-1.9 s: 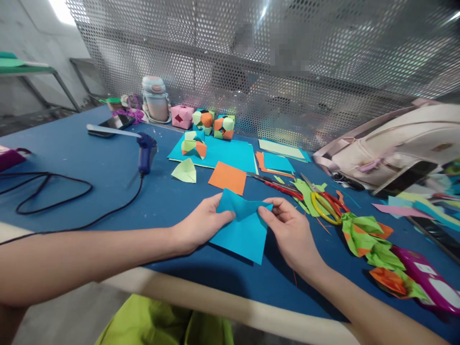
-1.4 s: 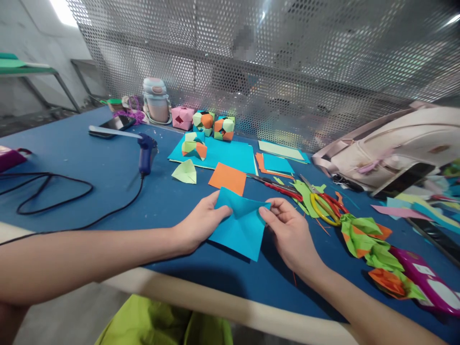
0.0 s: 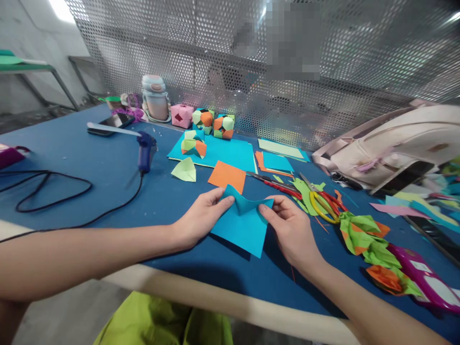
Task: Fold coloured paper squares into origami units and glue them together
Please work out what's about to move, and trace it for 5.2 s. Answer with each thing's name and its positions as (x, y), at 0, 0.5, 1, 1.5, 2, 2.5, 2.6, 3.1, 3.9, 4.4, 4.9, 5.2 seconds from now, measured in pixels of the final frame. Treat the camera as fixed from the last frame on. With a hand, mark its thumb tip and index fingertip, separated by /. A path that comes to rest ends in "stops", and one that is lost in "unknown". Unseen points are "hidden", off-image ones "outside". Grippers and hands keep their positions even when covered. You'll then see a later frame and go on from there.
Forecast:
blue paper square: (243, 221) (244, 224) (249, 235) (248, 241) (248, 240) (243, 233) (243, 234) (243, 239) (244, 245) (242, 246) (240, 240) (239, 237)
left hand: (239, 198)/(237, 205) (240, 201)/(238, 211) (246, 217)/(252, 216) (248, 221)/(249, 229) (246, 220)/(244, 230) (242, 214)/(237, 224) (243, 214)/(237, 224) (240, 222)/(240, 224) (238, 227)/(245, 228) (242, 229)/(245, 227) (237, 224)/(242, 218) (238, 227)/(243, 216)
right hand: (260, 207)/(262, 205) (259, 206)/(262, 202) (258, 212)/(257, 213) (256, 218)/(256, 222) (258, 214)/(253, 215) (252, 219)/(250, 218) (251, 219)/(251, 220) (249, 223)/(249, 225) (260, 234)/(243, 234) (259, 239)/(239, 235) (256, 235)/(238, 227) (258, 231)/(237, 225)

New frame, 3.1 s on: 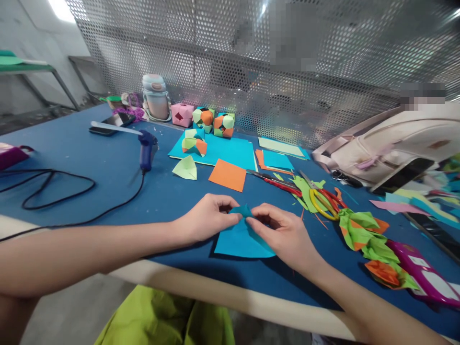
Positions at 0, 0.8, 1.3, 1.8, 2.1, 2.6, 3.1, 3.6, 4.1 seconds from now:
left hand: (241, 217)/(241, 220) (238, 222)/(245, 224) (242, 224)/(245, 223) (237, 220)/(242, 214) (239, 222)/(244, 212) (237, 220)/(242, 208) (237, 220)/(244, 210) (243, 214)/(246, 218) (240, 222)/(250, 223)
right hand: (249, 219)/(249, 221) (260, 229)/(244, 230) (259, 234)/(239, 231) (256, 230)/(238, 223) (258, 227)/(237, 221) (257, 214)/(248, 213) (248, 221)/(243, 227) (255, 219)/(251, 224) (253, 224)/(247, 229)

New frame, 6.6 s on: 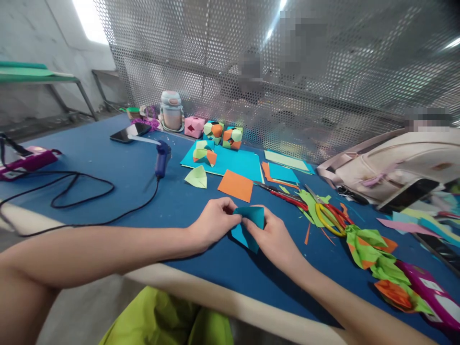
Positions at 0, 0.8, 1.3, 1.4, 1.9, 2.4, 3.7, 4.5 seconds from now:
blue paper square: (248, 227) (252, 228) (251, 231) (250, 232) (250, 229) (251, 236) (249, 230) (253, 233)
left hand: (239, 218)/(237, 217) (242, 211)/(245, 220) (240, 212)/(238, 221) (239, 212)/(238, 222) (238, 210)/(238, 219) (240, 215)/(237, 224) (239, 210)/(238, 220) (242, 215)/(249, 221)
right hand: (245, 218)/(243, 217) (251, 219)/(249, 219) (255, 215)/(256, 218) (256, 217)/(254, 220) (263, 224)/(246, 214) (262, 224)/(251, 218) (261, 224)/(248, 219) (255, 221)/(251, 222)

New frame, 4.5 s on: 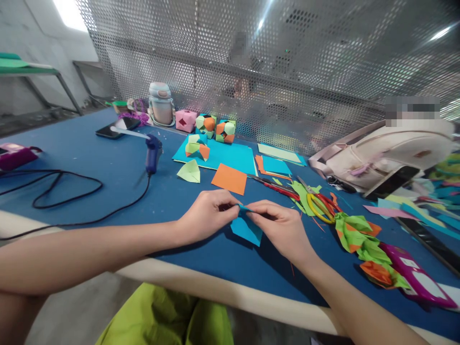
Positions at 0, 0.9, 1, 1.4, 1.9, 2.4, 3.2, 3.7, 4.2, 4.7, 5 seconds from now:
blue paper square: (246, 224) (248, 226) (248, 226) (246, 227) (248, 234) (246, 234) (249, 230) (246, 223) (246, 207) (242, 200) (240, 200)
left hand: (235, 208)/(242, 213) (241, 211)/(244, 214) (240, 210)/(244, 213) (240, 209)/(242, 215) (242, 213)/(243, 219) (240, 211)/(244, 217) (239, 215)/(242, 218) (238, 210)/(237, 217) (235, 198)/(232, 202) (242, 206)/(241, 194) (243, 210)/(246, 198)
right hand: (248, 213)/(244, 215) (250, 214)/(246, 216) (250, 214)/(245, 217) (249, 211)/(240, 211) (250, 214)/(244, 217) (250, 216)/(240, 214) (247, 218)/(239, 216) (250, 212)/(240, 209) (245, 211)/(244, 200) (248, 205)/(256, 184) (245, 209)/(252, 184)

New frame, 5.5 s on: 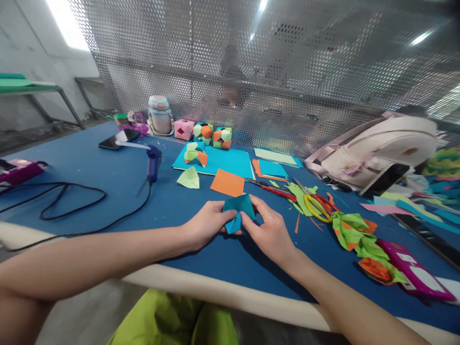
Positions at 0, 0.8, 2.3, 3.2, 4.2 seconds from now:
blue paper square: (238, 213) (238, 219) (237, 220) (235, 222) (238, 220)
left hand: (243, 213)/(242, 217) (247, 219)/(247, 223) (236, 207)/(238, 210) (231, 218)/(235, 217) (235, 203)/(235, 217)
right hand: (244, 212)/(241, 198) (249, 212)/(236, 204) (242, 212)/(240, 210) (243, 214)/(240, 219) (244, 213)/(242, 219)

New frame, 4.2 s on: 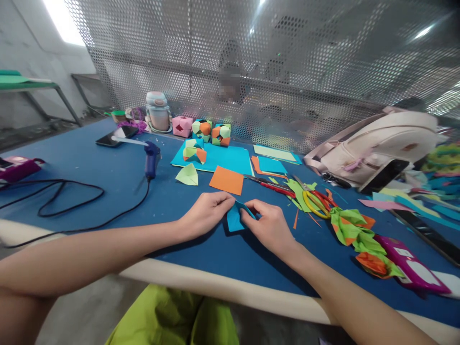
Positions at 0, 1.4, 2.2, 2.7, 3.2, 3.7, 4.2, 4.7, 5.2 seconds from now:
blue paper square: (236, 216) (238, 210) (233, 215) (237, 224) (236, 231) (237, 214) (233, 209) stops
left hand: (234, 199)/(233, 213) (230, 206)/(226, 206) (234, 212)/(228, 210) (234, 217)/(231, 215) (234, 223)/(232, 220) (237, 210)/(228, 209) (237, 206)/(237, 206) (232, 197)/(223, 211) (233, 197)/(232, 208)
right hand: (242, 209)/(241, 215) (240, 208)/(239, 200) (237, 211)/(235, 202) (237, 209)/(236, 214) (233, 216)/(230, 219) (243, 203)/(237, 198) (240, 204)/(238, 214) (241, 201)/(237, 210) (240, 205)/(238, 212)

